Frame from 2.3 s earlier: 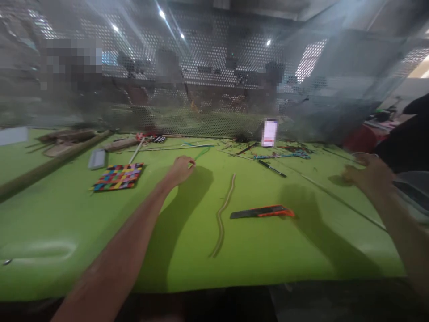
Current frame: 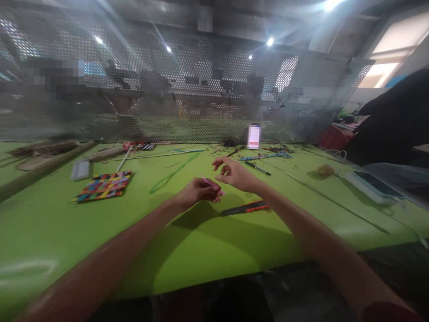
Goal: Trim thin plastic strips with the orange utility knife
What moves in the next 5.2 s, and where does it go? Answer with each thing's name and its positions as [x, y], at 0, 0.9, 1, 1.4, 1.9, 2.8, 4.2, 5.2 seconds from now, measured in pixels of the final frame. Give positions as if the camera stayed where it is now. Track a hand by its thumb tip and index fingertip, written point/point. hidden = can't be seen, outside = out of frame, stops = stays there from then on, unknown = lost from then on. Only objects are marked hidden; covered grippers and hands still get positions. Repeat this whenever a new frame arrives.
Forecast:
orange utility knife: [247, 208] [241, 179] [232, 185] [228, 196] [226, 202] stops
left hand: [221, 189]/[220, 192] [214, 184]/[210, 182] [215, 186]/[211, 184] [220, 194]/[218, 192] [223, 199]/[221, 197] stops
right hand: [217, 178]/[212, 170] [239, 186]/[236, 182] [228, 187]/[232, 187] [227, 195]/[229, 198] [220, 196]/[224, 203] [215, 197]/[222, 202] [218, 198]/[222, 202] [219, 196]/[221, 204]

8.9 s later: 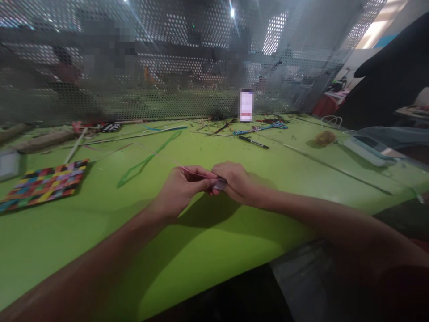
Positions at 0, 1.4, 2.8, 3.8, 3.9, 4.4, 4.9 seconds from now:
orange utility knife: [221, 182] [229, 165] [229, 173] [224, 172] [224, 172] [224, 153] [257, 114]
thin pink plastic strip: [198, 174] [191, 164] [159, 136] [192, 146] [196, 147] [213, 162] [242, 186]
left hand: [220, 181]/[219, 181] [214, 174]/[210, 170] [216, 179]/[209, 167] [219, 185]/[213, 173] [220, 185]/[214, 172] [223, 199]/[220, 187] [229, 253]/[227, 234]
right hand: [211, 181]/[216, 190] [218, 170]/[219, 172] [215, 180]/[216, 181] [213, 174]/[219, 175] [214, 174]/[219, 174] [221, 153]/[223, 155] [241, 108]/[248, 115]

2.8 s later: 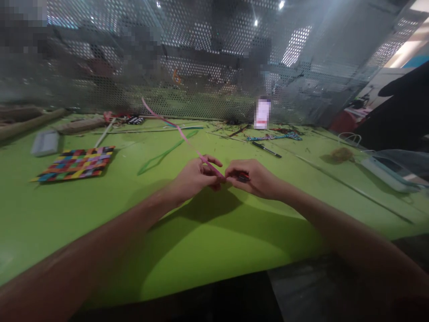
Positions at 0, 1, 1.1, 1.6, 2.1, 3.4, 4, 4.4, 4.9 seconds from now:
orange utility knife: [241, 177] [236, 175] [236, 175] [238, 157] [274, 124] [371, 143] [366, 151] [368, 163] [348, 145]
thin pink plastic strip: [182, 134] [210, 147] [214, 148] [228, 165] [254, 190] [211, 149] [217, 146] [219, 145] [218, 150]
left hand: [229, 181]/[222, 169] [231, 187]/[226, 175] [232, 187]/[226, 174] [234, 200]/[232, 189] [236, 253]/[235, 235] [207, 171]/[203, 173] [207, 175]/[203, 176] stops
right hand: [227, 181]/[227, 182] [226, 176]/[231, 178] [226, 176]/[231, 176] [235, 157]/[237, 159] [259, 117]/[264, 124] [355, 149]/[369, 153] [347, 154]/[351, 153] [346, 153]/[350, 153] [335, 151]/[339, 149]

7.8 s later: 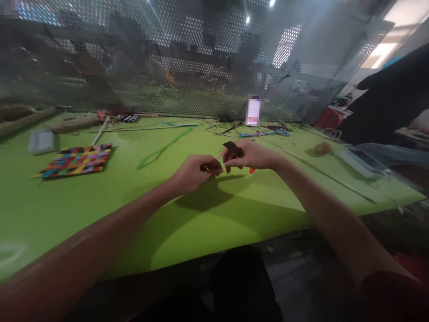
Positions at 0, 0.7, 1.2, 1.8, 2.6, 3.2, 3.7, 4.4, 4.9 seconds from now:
orange utility knife: [239, 153] [233, 168] [227, 167] [234, 166] stops
left hand: [222, 173]/[221, 173] [213, 186]/[215, 188] [211, 185]/[215, 183] [209, 182]/[215, 182] [209, 182]/[216, 182] [206, 178]/[213, 180] [201, 181]/[207, 189] stops
right hand: [225, 166]/[225, 164] [229, 171]/[231, 170] [225, 171]/[222, 172] [220, 180]/[218, 184] [223, 178]/[218, 181] stops

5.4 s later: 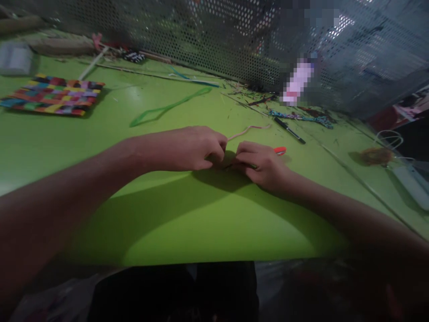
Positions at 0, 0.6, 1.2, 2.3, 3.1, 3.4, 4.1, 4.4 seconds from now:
thin pink plastic strip: [241, 135] [242, 135] [245, 136] [247, 133] [251, 133] [246, 134] [240, 134] [245, 132]
right hand: [235, 164]/[233, 170] [232, 166]/[230, 172] [240, 164]/[234, 163] [304, 253]/[293, 244] [335, 147]/[331, 146] [394, 154]/[395, 155] [388, 155]/[386, 157] [392, 152]/[389, 154]

